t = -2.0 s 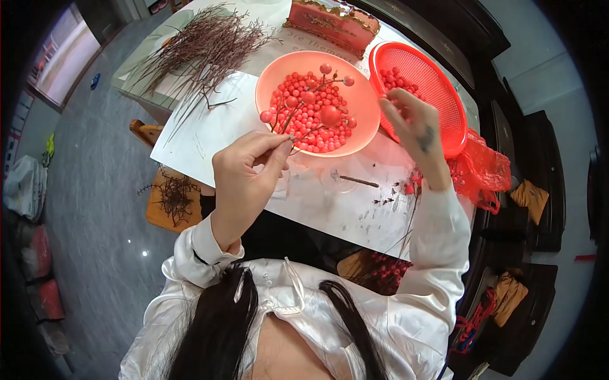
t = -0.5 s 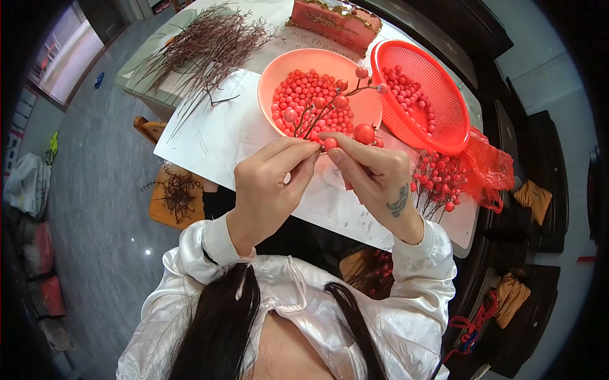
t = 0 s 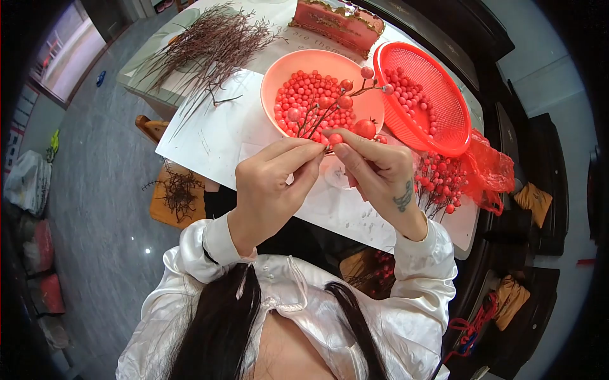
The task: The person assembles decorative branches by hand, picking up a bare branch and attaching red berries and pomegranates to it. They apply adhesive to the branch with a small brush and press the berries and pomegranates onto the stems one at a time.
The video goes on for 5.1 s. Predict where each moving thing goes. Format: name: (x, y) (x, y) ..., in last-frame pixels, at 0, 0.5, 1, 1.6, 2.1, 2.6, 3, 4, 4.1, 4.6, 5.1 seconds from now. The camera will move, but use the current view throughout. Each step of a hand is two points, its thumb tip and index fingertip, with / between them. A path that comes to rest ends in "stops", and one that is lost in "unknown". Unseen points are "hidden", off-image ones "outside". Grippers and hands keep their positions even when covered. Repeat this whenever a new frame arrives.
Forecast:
brown branch with red berries: (325, 114) (325, 115) (327, 118) (325, 121) (328, 120) (330, 123) (329, 124) (326, 125) (315, 117) (269, 108) (281, 115)
small red berry: (335, 140) (336, 142) (336, 146) (335, 149) (337, 148) (338, 152) (338, 152) (327, 150) (318, 138) (256, 112) hidden
left hand: (313, 157)/(319, 146) (312, 157)/(318, 145) (316, 162)/(321, 148) (314, 162)/(320, 150) (316, 161)/(320, 148) (318, 164)/(324, 152) (317, 164)/(322, 152) (315, 160)/(317, 150) (309, 151)/(311, 141) (263, 128)/(262, 116) (269, 124)/(270, 116)
right hand: (343, 147)/(334, 129) (342, 150)/(334, 132) (343, 152)/(334, 136) (342, 161)/(339, 144) (343, 155)/(337, 139) (344, 159)/(338, 143) (344, 161)/(338, 144) (337, 161)/(330, 139) (342, 150)/(332, 119) (350, 119)/(347, 114) (343, 112)/(340, 112)

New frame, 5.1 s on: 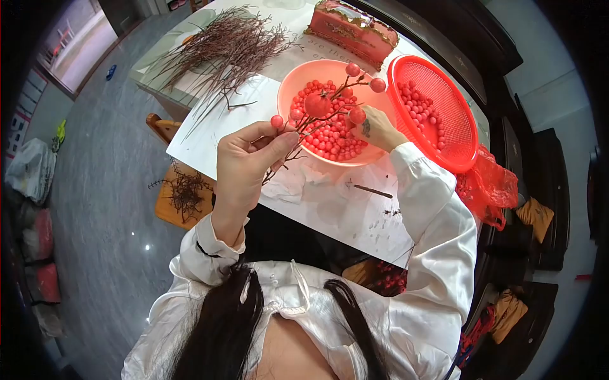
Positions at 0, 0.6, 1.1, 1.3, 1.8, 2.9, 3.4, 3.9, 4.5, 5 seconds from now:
brown branch with red berries: (303, 128) (303, 121) (317, 125) (316, 123) (343, 139) (317, 136) (335, 141) (334, 127) (342, 146) (343, 138)
small red berry: hidden hidden (347, 131) (384, 127) (354, 153) hidden hidden hidden hidden hidden
left hand: (291, 137)/(292, 128) (289, 131)/(290, 129) (306, 132)/(305, 132) (306, 132)/(305, 132) (328, 154)/(326, 150) (310, 150)/(318, 129) (324, 148)/(306, 103) (312, 145)/(307, 144) (318, 164)/(316, 162) (318, 157)/(318, 148)
right hand: (357, 125)/(354, 124) (347, 126)/(343, 116) (356, 134)/(349, 123) (390, 133)/(384, 122) (367, 156)/(356, 144) (388, 140)/(373, 127) (314, 185)/(302, 184) (348, 203)/(350, 174) (372, 194)/(375, 185) (364, 191)/(364, 187)

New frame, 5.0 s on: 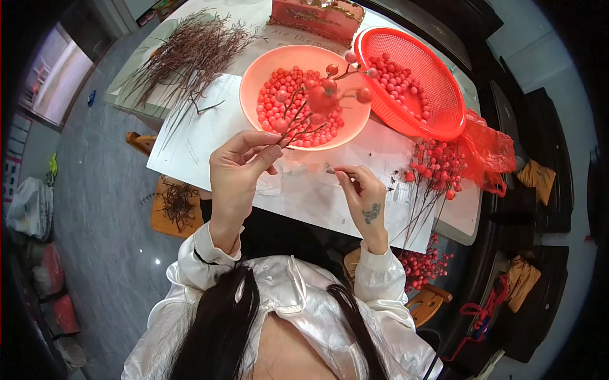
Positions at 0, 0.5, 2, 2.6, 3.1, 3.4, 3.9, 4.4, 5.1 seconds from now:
brown branch with red berries: (300, 122) (311, 119) (353, 138) (344, 132) (306, 105) (281, 89) (274, 98) (305, 106) (344, 144)
small glue brush: (343, 173) (365, 174) (383, 182) (376, 184) (350, 179) stops
left hand: (277, 147)/(275, 137) (290, 148)/(289, 134) (330, 154)/(331, 138) (322, 148)/(324, 135) (285, 129)/(288, 117) (264, 120)/(265, 108) (254, 134)/(256, 121) (280, 136)/(281, 123) (326, 170)/(327, 160)
right hand: (341, 173)/(341, 169) (379, 178)/(375, 172) (403, 201)/(398, 190) (390, 197)/(387, 188) (350, 181)/(360, 162) (430, 99)/(431, 87) (384, 82)/(380, 78) (429, 70)/(431, 57) (361, 175)/(360, 156)

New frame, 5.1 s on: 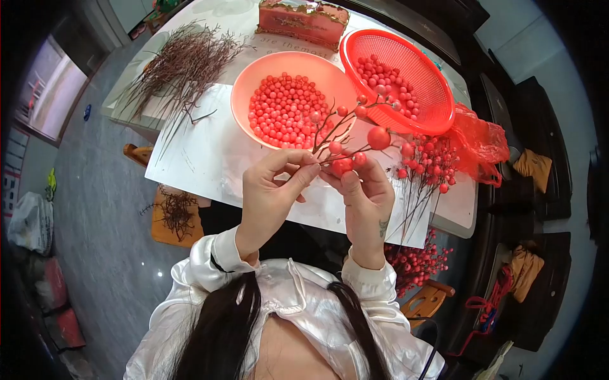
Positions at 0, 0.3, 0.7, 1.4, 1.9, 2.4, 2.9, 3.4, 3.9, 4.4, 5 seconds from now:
brown branch with red berries: (330, 142) (326, 144) (326, 144) (325, 143) (286, 116) (256, 109) (285, 129) (290, 134) (307, 142) (310, 146) (330, 166)
small red artificial pomegranate: (342, 165) (338, 167) (336, 171) (331, 170) (289, 125) (251, 124) (274, 145) (279, 150) (293, 162) (296, 166) (322, 183)
left hand: (314, 168)/(315, 159) (313, 170)/(311, 162) (314, 171)/(311, 164) (312, 170)/(310, 162) (263, 138)/(267, 123) (244, 138)/(245, 121) (271, 152)/(272, 136) (276, 157)/(277, 141) (288, 169)/(289, 150) (290, 177)/(293, 154) (315, 196)/(315, 166)
right hand: (348, 170)/(347, 153) (346, 172)/(341, 156) (345, 175)/(339, 158) (338, 175)/(336, 157) (384, 168)/(385, 152) (402, 166)/(402, 163) (391, 179)/(391, 176) (392, 188)/(394, 184) (406, 178)/(409, 178) (375, 182)/(376, 171) (349, 190)/(345, 178)

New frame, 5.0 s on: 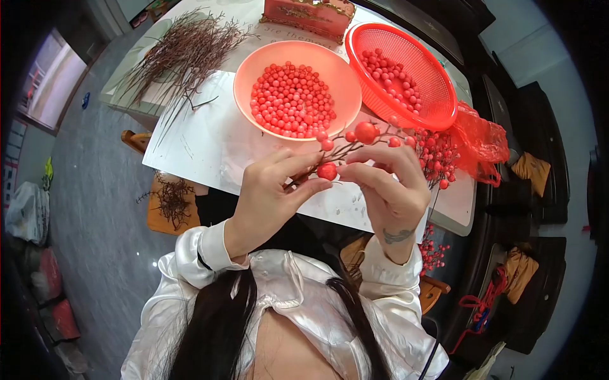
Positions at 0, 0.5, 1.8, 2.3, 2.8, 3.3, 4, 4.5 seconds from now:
brown branch with red berries: (335, 154) (344, 164) (342, 149) (345, 157) (347, 158) (348, 158) (286, 118) (262, 113)
small red artificial pomegranate: (326, 171) (341, 183) (326, 168) (329, 177) (329, 179) (331, 181) (276, 129) (252, 125)
left hand: (318, 184)/(319, 154) (333, 195)/(337, 168) (318, 180)/(321, 154) (322, 187)/(325, 159) (324, 190)/(327, 163) (323, 192)/(327, 167) (274, 144)/(273, 120) (253, 147)/(252, 122)
right hand: (355, 177)/(351, 165) (363, 188)/(358, 169) (362, 192)/(363, 182) (355, 188)/(352, 174) (353, 186)/(348, 169) (351, 183)/(349, 165) (332, 227)/(315, 211) (287, 326)/(263, 319)

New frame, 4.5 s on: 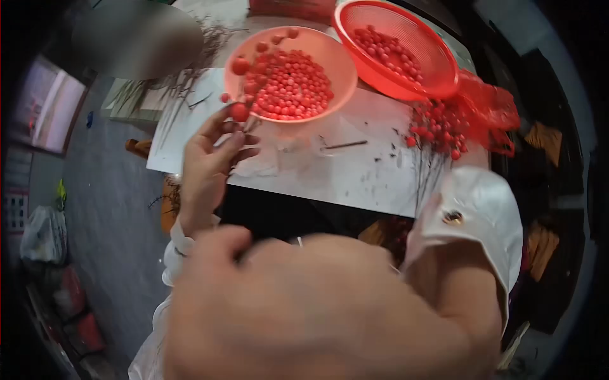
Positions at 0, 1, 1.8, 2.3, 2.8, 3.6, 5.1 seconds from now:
brown branch with red berries: (247, 97) (255, 104) (310, 119) (287, 112) (246, 112) (280, 114) (285, 105)
small glue brush: (345, 144) (345, 144) (345, 144) (345, 144) (345, 144) (351, 136) (374, 142)
small red artificial pomegranate: (239, 111) (247, 99) (303, 109) (278, 119) (240, 122) (271, 127) (278, 118)
left hand: (241, 132)/(239, 108) (252, 128)/(259, 122) (300, 136)/(315, 132) (311, 134)/(319, 130) (276, 129)/(276, 127) (303, 137)/(299, 133) (310, 120)/(314, 123)
right hand: (282, 316)/(256, 309) (285, 312)/(272, 303) (349, 106)/(346, 109) (343, 127)/(339, 130) (349, 149)/(361, 133) (362, 137)/(363, 132) (399, 147)/(396, 144)

